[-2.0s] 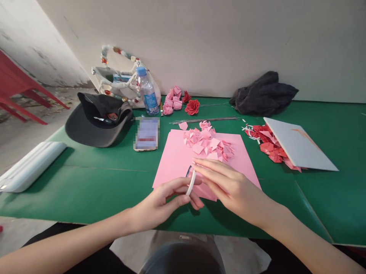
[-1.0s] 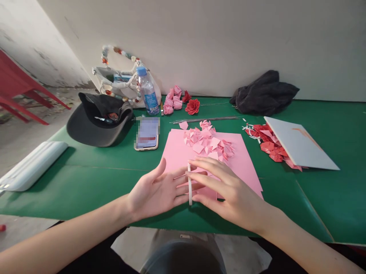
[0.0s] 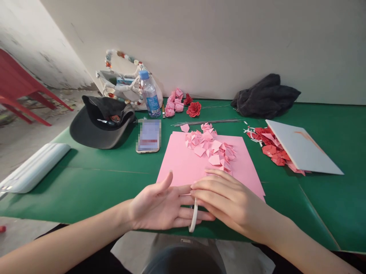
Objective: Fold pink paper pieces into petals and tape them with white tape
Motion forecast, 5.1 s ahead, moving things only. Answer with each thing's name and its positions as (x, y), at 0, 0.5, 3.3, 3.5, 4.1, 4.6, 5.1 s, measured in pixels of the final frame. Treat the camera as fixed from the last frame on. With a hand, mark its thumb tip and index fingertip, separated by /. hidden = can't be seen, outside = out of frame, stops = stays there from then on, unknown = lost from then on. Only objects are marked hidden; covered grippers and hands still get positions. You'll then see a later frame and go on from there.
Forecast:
white tape roll: (194, 213) (193, 216) (172, 176) (174, 172) (199, 155) (206, 154) (206, 155)
left hand: (175, 170)/(210, 191) (176, 174)/(211, 196) (176, 189)/(175, 195) (179, 187)/(181, 192) (203, 167)/(208, 166) (210, 166)/(210, 170) (209, 166)/(209, 171)

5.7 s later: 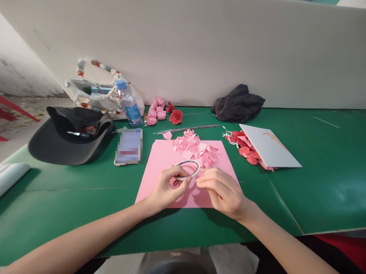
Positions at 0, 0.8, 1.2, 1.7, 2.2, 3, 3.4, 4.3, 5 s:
white tape roll: (187, 170) (188, 169) (183, 165) (189, 178) stops
pink paper petal: hidden hidden hidden (212, 159) (193, 176) stops
left hand: (190, 178)/(189, 185) (188, 176)/(186, 182) (187, 176)/(187, 179) (192, 185)/(193, 187) (193, 173)/(196, 169) (196, 174)/(196, 179) (194, 172)/(196, 172) (196, 175)/(197, 175) (196, 174)/(198, 177)
right hand: (208, 185)/(196, 190) (206, 190)/(196, 195) (222, 159)/(223, 142) (216, 159)/(216, 143) (200, 180)/(195, 160) (202, 172)/(202, 158) (200, 172)/(198, 172) stops

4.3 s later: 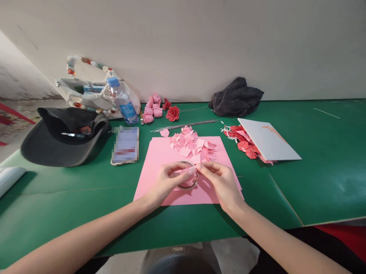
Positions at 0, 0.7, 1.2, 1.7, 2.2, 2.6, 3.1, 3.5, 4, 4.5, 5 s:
white tape roll: (186, 175) (186, 175) (186, 175) (186, 175) (186, 175) (185, 175) (192, 168) (209, 156) (202, 169) (199, 167) (190, 170)
pink paper petal: (192, 171) (192, 172) (192, 173) (191, 172) (192, 173) (179, 163) (173, 156) (181, 167) hidden hidden hidden
left hand: (193, 171)/(195, 171) (193, 171)/(196, 173) (193, 172)/(193, 177) (190, 170)/(191, 174) (193, 171)/(194, 174) (182, 160)/(181, 153) (175, 156)/(172, 148) (183, 166)/(186, 159) (193, 185)/(201, 187) (192, 185)/(199, 185) (197, 188)/(203, 183)
right hand: (199, 168)/(198, 167) (198, 167)/(197, 167) (196, 169)/(198, 170) (198, 167)/(200, 164) (199, 164)/(195, 168) (190, 193)/(189, 189) (206, 168)/(200, 173) (227, 149)/(222, 149) (213, 161)/(212, 146) (208, 167)/(206, 156) (206, 171)/(203, 171)

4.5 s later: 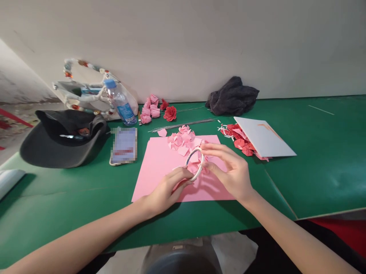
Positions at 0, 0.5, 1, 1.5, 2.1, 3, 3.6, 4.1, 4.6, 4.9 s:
white tape roll: (195, 164) (187, 167) (182, 163) (164, 144) (160, 143) (174, 159) stops
pink paper petal: hidden hidden hidden (173, 172) (173, 172) (185, 168) (171, 192) stops
left hand: (189, 182)/(195, 182) (194, 184)/(199, 180) (188, 174)/(193, 177) (169, 152)/(173, 157) (163, 146)/(170, 146) (189, 170)/(189, 179) (181, 194)/(175, 202) (180, 195)/(180, 200) stops
right hand: (204, 164)/(201, 153) (202, 168)/(198, 168) (201, 167)/(198, 171) (200, 174)/(194, 178) (175, 187)/(176, 164) (200, 168)/(197, 149) (184, 193)/(183, 190) (184, 191)/(185, 190) stops

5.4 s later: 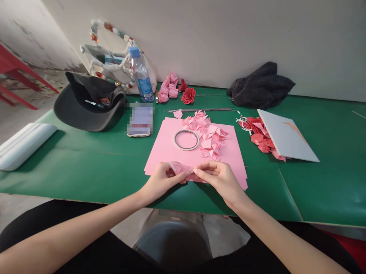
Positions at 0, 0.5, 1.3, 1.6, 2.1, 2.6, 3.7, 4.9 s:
white tape roll: (186, 140) (186, 140) (186, 140) (186, 140) (195, 149) (201, 152) (203, 157) (180, 140)
pink paper petal: (181, 169) (180, 170) (193, 173) (203, 176) stops
left hand: (192, 172)/(191, 178) (191, 173)/(190, 178) (195, 182)/(196, 173) (187, 155)/(191, 149) (191, 155)/(197, 154) (205, 168)/(207, 166) (207, 167)/(205, 167) (185, 148)/(183, 149)
right hand: (194, 171)/(195, 170) (194, 171)/(199, 154) (201, 166)/(198, 166) (211, 163)/(204, 164) (213, 158)/(208, 142) (218, 163)/(210, 149) (213, 164)/(213, 164) (226, 166)/(224, 161)

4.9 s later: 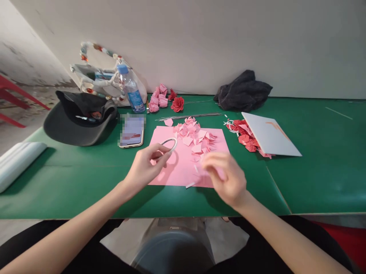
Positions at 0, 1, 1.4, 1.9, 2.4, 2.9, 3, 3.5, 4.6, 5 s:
white tape roll: (167, 148) (169, 159) (169, 159) (169, 159) (169, 159) (169, 159) (169, 159) (169, 159) (180, 155) (181, 158)
pink paper petal: hidden (183, 172) (183, 170) (176, 165) (179, 165) (181, 165) (180, 166) (176, 167) hidden hidden
left hand: (172, 154)/(171, 156) (195, 182)/(194, 163) (189, 170)/(188, 163) (187, 168)/(181, 162) (187, 168)/(183, 162) (187, 166)/(184, 162) (187, 167)/(184, 163) (187, 168)/(181, 162) (181, 162)/(184, 162) (188, 167)/(190, 164)
right hand: (208, 168)/(203, 163) (196, 168)/(197, 145) (192, 167)/(200, 146) (194, 165)/(195, 160) (193, 163)/(192, 163) (193, 164)/(193, 163) (192, 164)/(192, 163) (196, 159)/(194, 150) (197, 163)/(190, 152) (195, 169)/(185, 156)

